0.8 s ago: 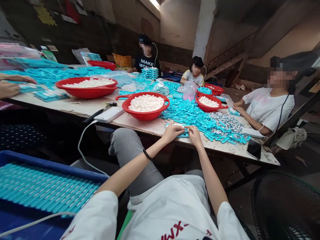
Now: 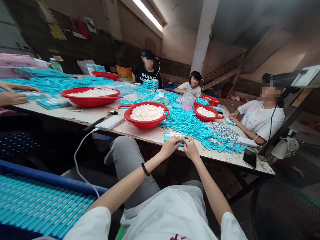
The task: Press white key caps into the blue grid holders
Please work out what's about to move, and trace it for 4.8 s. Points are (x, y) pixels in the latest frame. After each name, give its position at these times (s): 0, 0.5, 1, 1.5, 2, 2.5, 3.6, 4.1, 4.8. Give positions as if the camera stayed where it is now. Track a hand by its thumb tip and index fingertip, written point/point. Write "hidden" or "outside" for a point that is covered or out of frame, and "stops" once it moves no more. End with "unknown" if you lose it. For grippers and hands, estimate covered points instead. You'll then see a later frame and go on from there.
left hand: (180, 141)/(184, 140) (182, 142)/(185, 138) (183, 145)/(183, 137) (182, 145)/(183, 139) (182, 145)/(184, 139) (182, 145)/(184, 140) (152, 122)/(156, 124) (173, 139)/(175, 137) (172, 136)/(172, 134)
right hand: (186, 143)/(180, 138) (186, 144)/(180, 138) (187, 145)/(180, 138) (187, 145)/(179, 138) (187, 144)/(179, 139) (186, 144)/(181, 139) (192, 142)/(190, 141) (179, 143)/(178, 142) (174, 142)/(173, 143)

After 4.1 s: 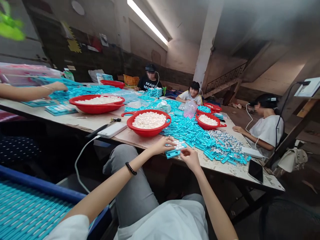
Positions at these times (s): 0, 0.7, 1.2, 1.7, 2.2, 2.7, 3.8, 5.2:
left hand: (175, 149)/(177, 146) (174, 145)/(173, 143) (158, 131)/(161, 127) (151, 129)/(149, 128) (152, 122)/(153, 123) (182, 146)/(181, 146) (173, 157)/(179, 149) (178, 159)/(178, 150)
right hand: (180, 154)/(180, 152) (175, 152)/(174, 153) (176, 154)/(177, 143) (176, 154)/(176, 144) (182, 150)/(185, 141) (179, 148)/(180, 144) (175, 152)/(175, 151) (175, 152)/(173, 152)

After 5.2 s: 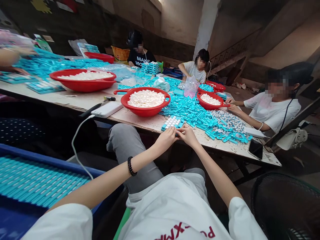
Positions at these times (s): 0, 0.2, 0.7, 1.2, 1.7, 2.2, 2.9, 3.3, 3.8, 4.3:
left hand: (178, 138)/(178, 130) (178, 137)/(179, 129) (178, 137)/(178, 131) (176, 127)/(176, 128) (176, 129)/(178, 129) (177, 129)/(177, 121) (174, 130)/(175, 124) stops
right hand: (175, 131)/(173, 131) (176, 131)/(173, 131) (176, 131)/(174, 132) (196, 124)/(194, 122) (234, 127)/(234, 127) (224, 119)/(225, 117) (177, 128)/(177, 127) stops

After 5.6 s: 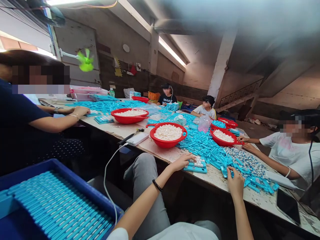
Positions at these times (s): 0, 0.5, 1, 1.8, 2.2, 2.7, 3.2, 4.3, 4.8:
left hand: (187, 165)/(196, 163) (196, 163)/(198, 160) (194, 163)/(195, 161) (194, 166)/(195, 166) (194, 166)/(195, 165) (194, 166)/(195, 165) stops
right hand: (229, 168)/(227, 169) (200, 157)/(197, 157) (197, 163)/(195, 162) (196, 166)/(194, 165) stops

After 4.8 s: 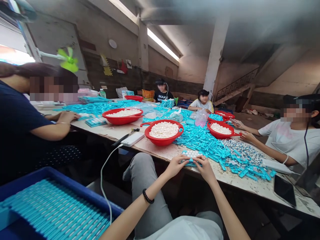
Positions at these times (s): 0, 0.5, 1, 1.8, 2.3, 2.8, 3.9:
left hand: (189, 161)/(191, 159) (188, 164)/(191, 162) (189, 166)/(191, 162) (188, 166)/(193, 162) (189, 165)/(193, 162) (187, 165)/(192, 160) (188, 170)/(192, 160)
right hand: (195, 160)/(191, 159) (194, 162)/(191, 160) (198, 164)/(190, 160) (195, 166)/(190, 160) stops

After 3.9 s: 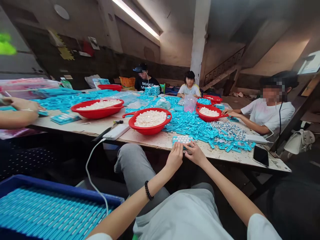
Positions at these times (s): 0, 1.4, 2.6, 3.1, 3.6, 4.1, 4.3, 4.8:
small white key cap: hidden hidden hidden hidden hidden (178, 130) (191, 136) (196, 139)
left hand: (179, 154)/(182, 144) (180, 144)/(182, 143) (179, 149)/(182, 146) (173, 131)/(175, 131) unknown
right hand: (186, 151)/(180, 144) (185, 144)/(182, 143) (187, 147)/(182, 144) (182, 150)/(179, 143) (181, 151)/(179, 142) (189, 141)/(187, 135) (193, 138)/(193, 136) (198, 137)/(198, 136)

